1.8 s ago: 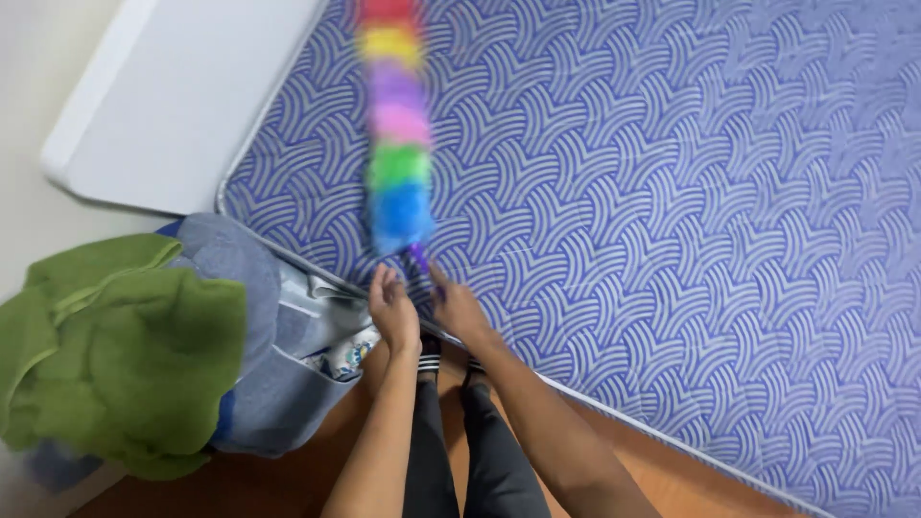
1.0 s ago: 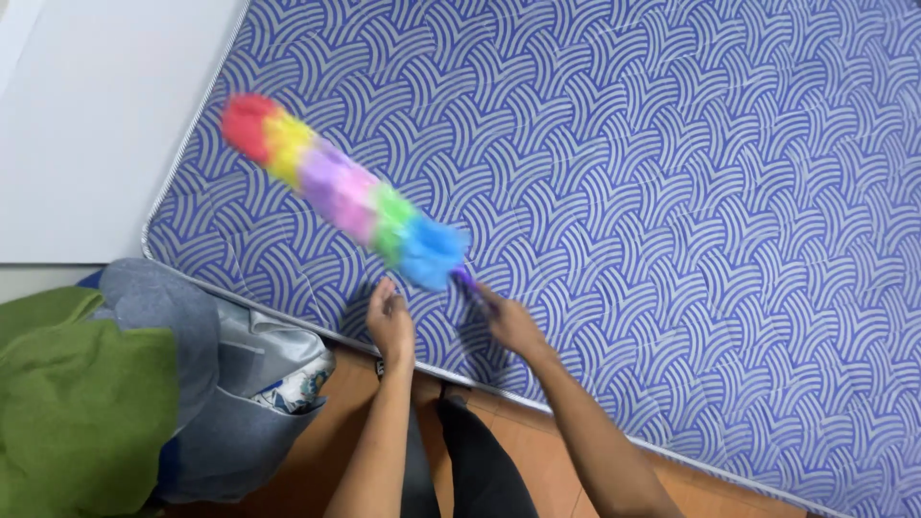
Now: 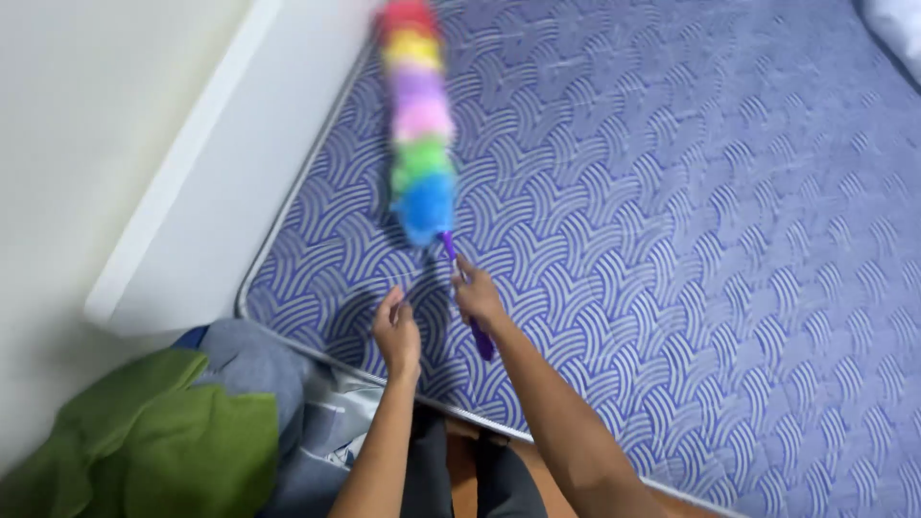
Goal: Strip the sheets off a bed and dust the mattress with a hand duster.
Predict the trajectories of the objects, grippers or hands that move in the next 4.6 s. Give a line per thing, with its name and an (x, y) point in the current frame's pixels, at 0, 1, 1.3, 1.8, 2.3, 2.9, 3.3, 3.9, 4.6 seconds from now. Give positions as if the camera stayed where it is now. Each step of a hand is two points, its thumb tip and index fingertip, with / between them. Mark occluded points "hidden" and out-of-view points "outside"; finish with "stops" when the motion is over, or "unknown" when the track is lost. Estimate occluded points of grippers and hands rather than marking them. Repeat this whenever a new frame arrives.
rainbow feather duster with purple handle: (423, 158) (581, 214) (773, 231) (818, 256) outside outside outside outside outside
left hand: (405, 305)/(399, 288) (566, 330)/(561, 306) (699, 363)/(692, 336) (770, 388)/(764, 366) (799, 408)/(794, 387) (871, 435)/(867, 417) outside outside outside
right hand: (457, 266)/(461, 248) (599, 363)/(599, 344) (751, 357)/(753, 343) (794, 385)/(790, 362) (845, 401)/(829, 398) outside outside outside outside

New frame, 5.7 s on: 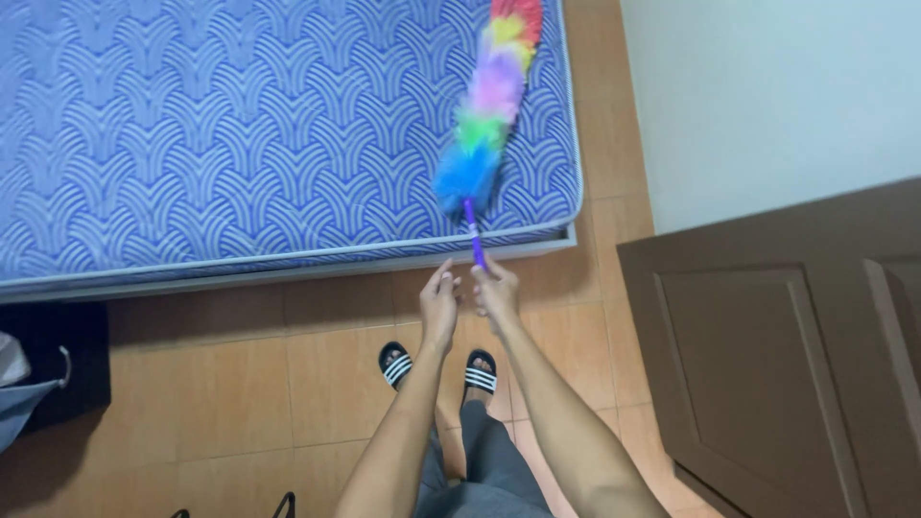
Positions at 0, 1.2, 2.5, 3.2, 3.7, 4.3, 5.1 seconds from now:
rainbow feather duster with purple handle: (481, 132) (172, 192) (407, 86) (388, 88) outside outside outside
left hand: (447, 274)/(453, 261) (278, 303)/(280, 289) (446, 157)/(450, 148) (477, 107)/(469, 110) (500, 65)/(489, 73) (529, 91)/(521, 96) outside/(534, 15)
right hand: (475, 268)/(480, 254) (306, 284)/(312, 270) (550, 105)/(536, 93) (538, 71)/(526, 85) outside outside outside

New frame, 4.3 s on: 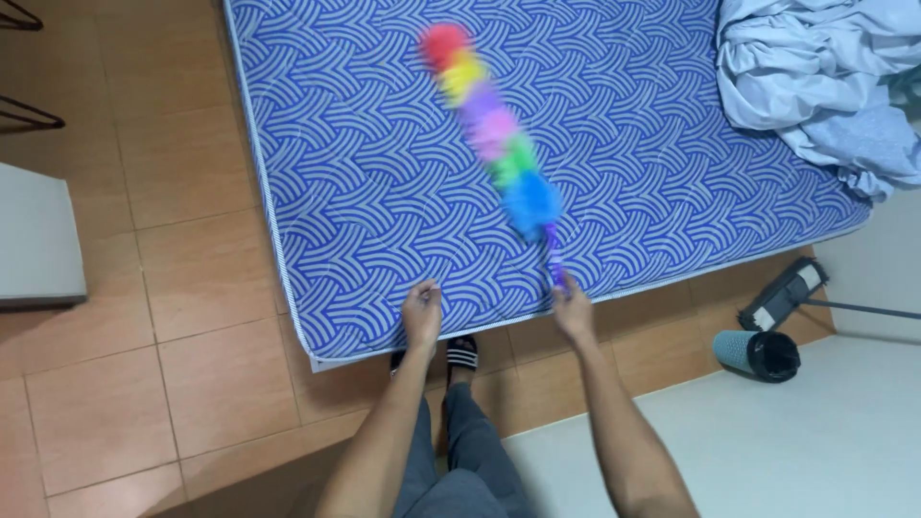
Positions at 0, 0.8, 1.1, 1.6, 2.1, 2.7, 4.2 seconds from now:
rainbow feather duster with purple handle: (511, 161) (519, 182) (692, 167) (558, 219) (514, 178) (531, 178) (626, 185)
left hand: (436, 287)/(436, 282) (525, 294)/(509, 280) (549, 284)/(525, 267) (554, 302)/(543, 288) (494, 297)/(486, 286) (543, 301)/(543, 290) (650, 265)/(644, 256)
right hand: (557, 287)/(564, 271) (583, 294)/(586, 276) (653, 274)/(650, 261) (640, 328)/(632, 311) (532, 305)/(532, 289) (585, 302)/(585, 287) (698, 300)/(694, 284)

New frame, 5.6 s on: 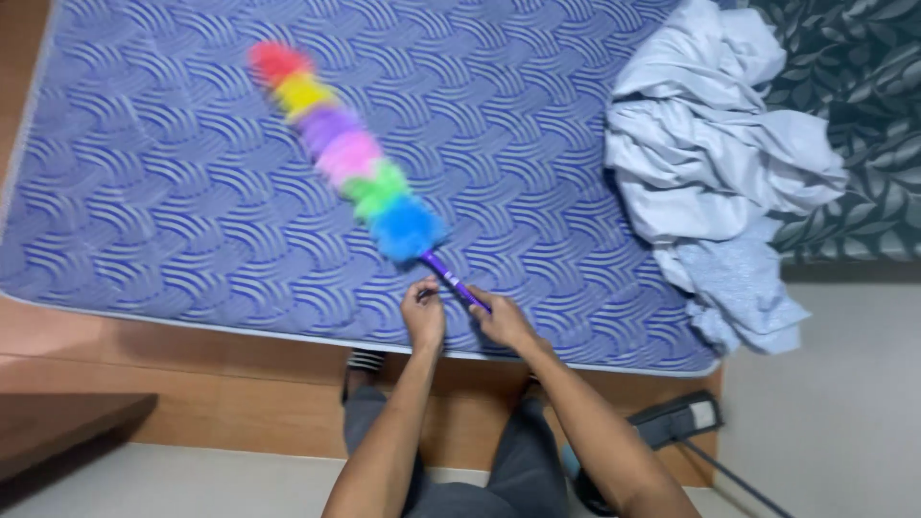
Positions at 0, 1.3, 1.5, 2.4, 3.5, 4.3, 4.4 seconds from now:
rainbow feather duster with purple handle: (376, 189) (590, 60) (551, 170) (577, 56) (598, 65) outside outside
left hand: (435, 294)/(435, 287) (621, 242)/(610, 237) (619, 261)/(605, 255) (682, 155)/(660, 153) (693, 86)/(673, 86) (692, 4)/(676, 13) (692, 2)/(675, 12)
right hand: (475, 309)/(472, 289) (644, 171)/(633, 175) (648, 247)/(628, 230) (694, 92)/(675, 82) (722, 94)/(697, 91) outside outside

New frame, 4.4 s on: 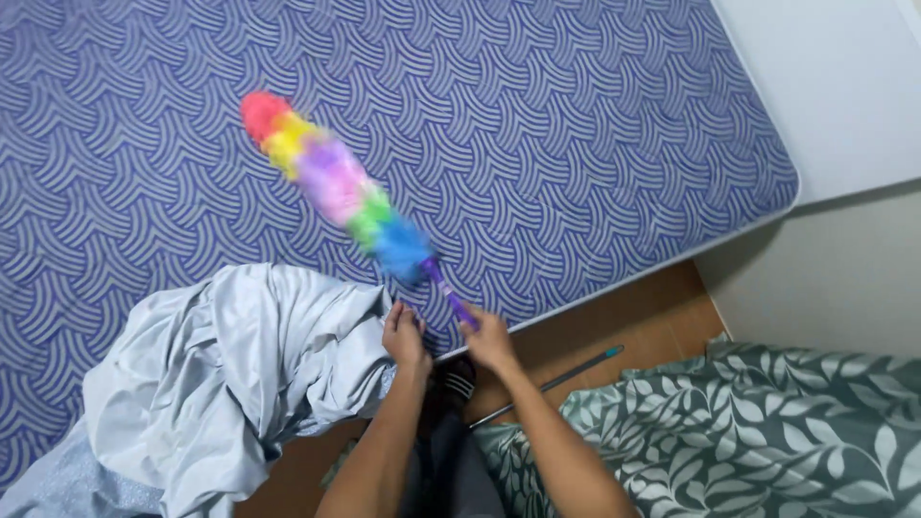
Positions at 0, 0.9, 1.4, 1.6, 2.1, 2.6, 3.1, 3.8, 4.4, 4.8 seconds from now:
rainbow feather duster with purple handle: (371, 217) (420, 146) (571, 148) (490, 101) (686, 96) (534, 102) (619, 194) (614, 167) (390, 141) (84, 227)
left hand: (408, 311)/(402, 302) (426, 288)/(418, 280) (517, 272)/(509, 261) (522, 241)/(516, 227) (539, 223)/(532, 215) (501, 254)/(500, 248) (499, 292)/(505, 283) (508, 283)/(511, 270) (377, 286)/(385, 271) (185, 329)/(189, 311)
right hand: (462, 324)/(464, 304) (489, 263)/(495, 245) (536, 288)/(545, 271) (538, 219)/(539, 203) (608, 186)/(608, 190) (575, 226)/(578, 211) (547, 310)/(559, 294) (569, 277)/(577, 261) (418, 262)/(424, 239) (201, 333)/(203, 314)

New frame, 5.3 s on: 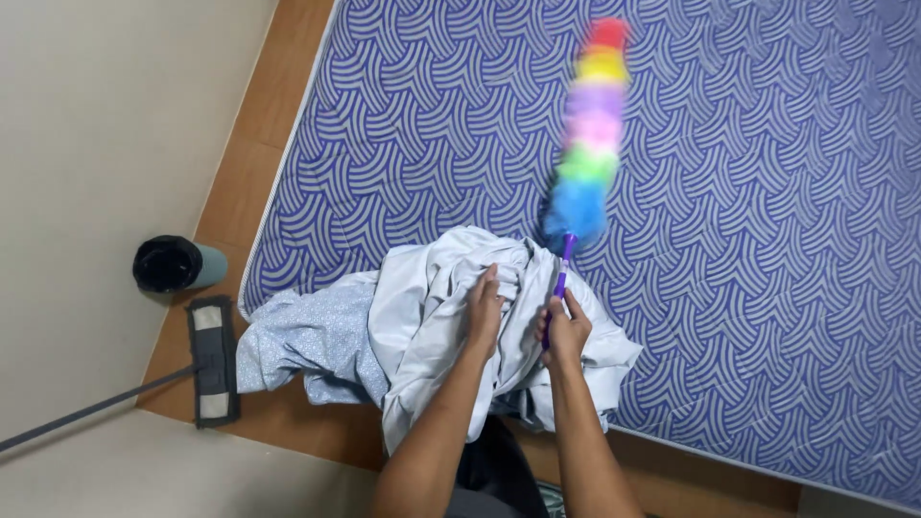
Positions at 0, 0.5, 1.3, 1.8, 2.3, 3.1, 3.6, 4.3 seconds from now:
rainbow feather duster with purple handle: (587, 168) (402, 151) (335, 150) (332, 82) (431, 57) (481, 4) outside outside
left hand: (493, 282)/(494, 266) (380, 268)/(386, 257) (270, 253)/(289, 246) (272, 196)/(294, 192) (289, 111)/(317, 121) outside/(345, 12) outside outside
right hand: (547, 302)/(556, 287) (407, 300)/(413, 282) (323, 290)/(345, 278) (316, 229)/(330, 219) (349, 139)/(366, 140) (386, 68)/(401, 72) (366, 40)/(388, 53) outside

